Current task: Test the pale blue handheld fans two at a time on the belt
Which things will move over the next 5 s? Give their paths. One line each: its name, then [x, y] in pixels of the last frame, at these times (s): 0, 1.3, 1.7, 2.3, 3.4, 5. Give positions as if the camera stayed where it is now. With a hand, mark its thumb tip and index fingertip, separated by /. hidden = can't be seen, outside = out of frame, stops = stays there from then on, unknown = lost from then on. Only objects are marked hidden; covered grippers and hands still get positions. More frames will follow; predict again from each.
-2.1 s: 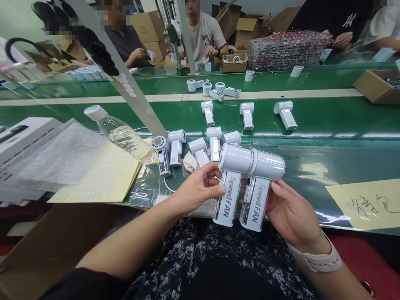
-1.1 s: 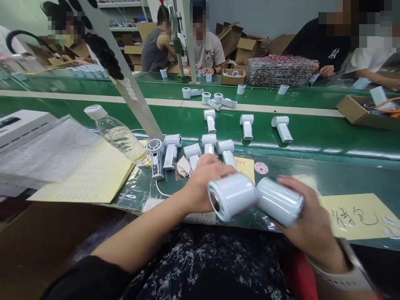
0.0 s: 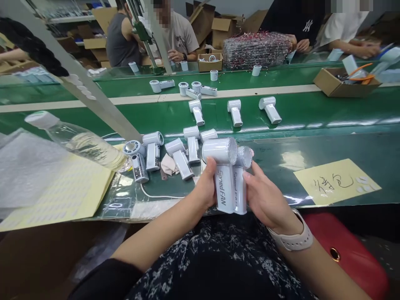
pale blue handheld fan: [223, 171] [328, 138] stops
pale blue handheld fan: [235, 112] [239, 114] [214, 120] [160, 176] [149, 175] [161, 160]
pale blue handheld fan: [270, 109] [251, 109] [220, 109] [165, 165] [142, 167] [222, 167]
white charging cable: [156, 197] [156, 197] [156, 197] [200, 188] [161, 233] [142, 200]
left hand: [211, 156]/[239, 162] [182, 197]/[188, 191] [184, 188]/[188, 174] [128, 175]/[167, 175] [100, 177]/[155, 176] [151, 160]/[168, 153]
right hand: [242, 169]/[238, 152] [240, 120]/[245, 118] [219, 136]/[219, 132] [200, 165]/[197, 165] [173, 208]/[176, 224] [208, 188]/[209, 169]

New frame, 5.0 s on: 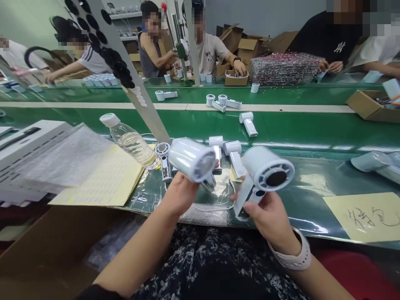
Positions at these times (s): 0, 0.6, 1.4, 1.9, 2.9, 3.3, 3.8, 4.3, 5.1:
pale blue handheld fan: [194, 163] [210, 176] [212, 181] [208, 179] [217, 181] [225, 187] [221, 186] [227, 188] [232, 189]
pale blue handheld fan: [261, 178] [246, 183] [244, 186] [249, 189] [248, 187] [252, 192] [255, 196] [260, 193] [256, 194]
left hand: [193, 162]/[203, 157] [218, 194]/[219, 174] [221, 201]/[220, 179] [219, 189]/[214, 180] [227, 187]/[218, 176] [221, 189]/[221, 182] [231, 202]/[227, 187] [226, 192]/[227, 180] [229, 196]/[222, 184]
right hand: [240, 195]/[237, 177] [240, 197]/[235, 188] [239, 198]/[234, 190] [247, 195]/[239, 194] [249, 190]/[242, 194] [259, 187]/[243, 190] [260, 186]/[247, 193] [266, 186]/[254, 184] [259, 184]/[250, 176]

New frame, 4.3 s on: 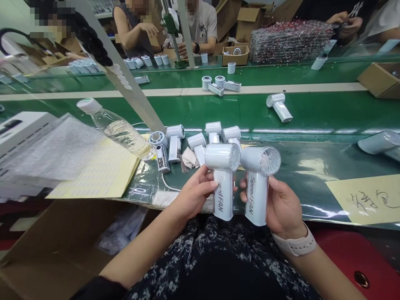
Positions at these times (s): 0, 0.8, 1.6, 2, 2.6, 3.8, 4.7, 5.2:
pale blue handheld fan: [223, 178] [228, 179] [109, 176] [177, 177] [234, 202] [384, 135] outside outside
pale blue handheld fan: [259, 181] [255, 182] [339, 268] hidden hidden outside hidden hidden
pale blue handheld fan: [279, 107] [279, 107] [279, 107] [279, 107] [279, 107] [279, 107] [301, 92] [224, 138]
pale blue handheld fan: [198, 147] [198, 147] [198, 147] [198, 147] [198, 147] [198, 147] [195, 139] [189, 148]
left hand: [222, 182]/[224, 168] [226, 186]/[219, 173] [146, 221]/[186, 170] [205, 203]/[202, 154] [240, 241]/[232, 168] [214, 152]/[215, 153] [200, 163]/[203, 152] [205, 163]/[210, 157]
right hand: [266, 173]/[253, 172] [258, 172]/[249, 164] [327, 207]/[301, 201] unknown

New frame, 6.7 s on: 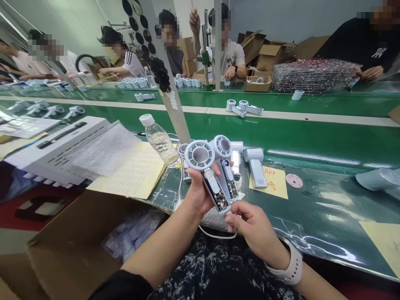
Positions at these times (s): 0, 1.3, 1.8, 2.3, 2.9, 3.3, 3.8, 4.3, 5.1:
pale blue handheld fan: [226, 164] [223, 169] [228, 170] [267, 180] [273, 186] [271, 190] [272, 197] [270, 193] [278, 196]
pale blue handheld fan: [207, 172] [202, 176] [204, 175] [227, 170] [235, 181] [235, 181] [234, 187] [236, 184] [238, 188]
white charging cable: [216, 236] [220, 238] [228, 234] [196, 195] stops
left hand: [190, 169]/[217, 178] [184, 176]/[212, 185] [188, 173]/[219, 176] [225, 179]/[234, 181] [247, 204]/[238, 186] [247, 205]/[238, 186] [243, 200]/[239, 193] [245, 197]/[239, 187] [236, 187]/[237, 184]
right hand: [220, 214]/[227, 225] [228, 206]/[234, 224] [238, 205]/[237, 221] [258, 203]/[255, 181] [269, 201]/[259, 194] [266, 204]/[259, 195] [266, 204]/[259, 202] [267, 201]/[258, 198] [284, 195]/[265, 192]

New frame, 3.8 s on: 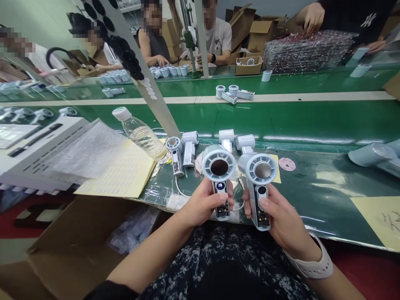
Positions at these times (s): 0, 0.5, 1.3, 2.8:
pale blue handheld fan: [260, 186] [261, 181] [273, 183] [280, 192]
pale blue handheld fan: [220, 179] [224, 175] [229, 179] [239, 186]
left hand: [231, 191]/[228, 184] [232, 188]/[228, 178] [224, 178]/[227, 175] [228, 183]/[237, 183]
right hand: [255, 193]/[249, 191] [256, 190]/[248, 188] [273, 182]/[254, 180] [279, 182]/[267, 173]

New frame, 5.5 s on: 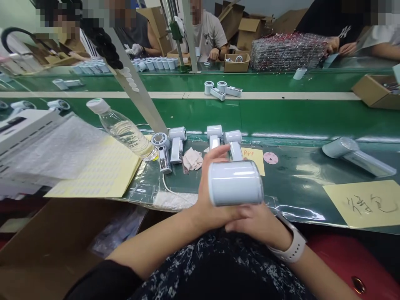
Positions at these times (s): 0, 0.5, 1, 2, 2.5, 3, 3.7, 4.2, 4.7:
pale blue handheld fan: hidden [365, 155] [344, 149] [344, 149] [344, 149] [344, 149] hidden hidden hidden
pale blue handheld fan: [235, 183] [336, 147] [338, 153] stops
pale blue handheld fan: [215, 136] [214, 139] [209, 136] [210, 151] hidden hidden [176, 153] [177, 154] [185, 158]
pale blue handheld fan: [234, 143] [234, 143] [225, 143] hidden hidden [185, 164] [155, 141] hidden hidden
white charging cable: [169, 188] [169, 188] [169, 188] [169, 188] [169, 188] [169, 188] [206, 209] [194, 217] [198, 227]
left hand: [252, 210]/[233, 160] [224, 162]/[223, 154] [215, 152]/[207, 138] [218, 148]/[217, 146] unknown

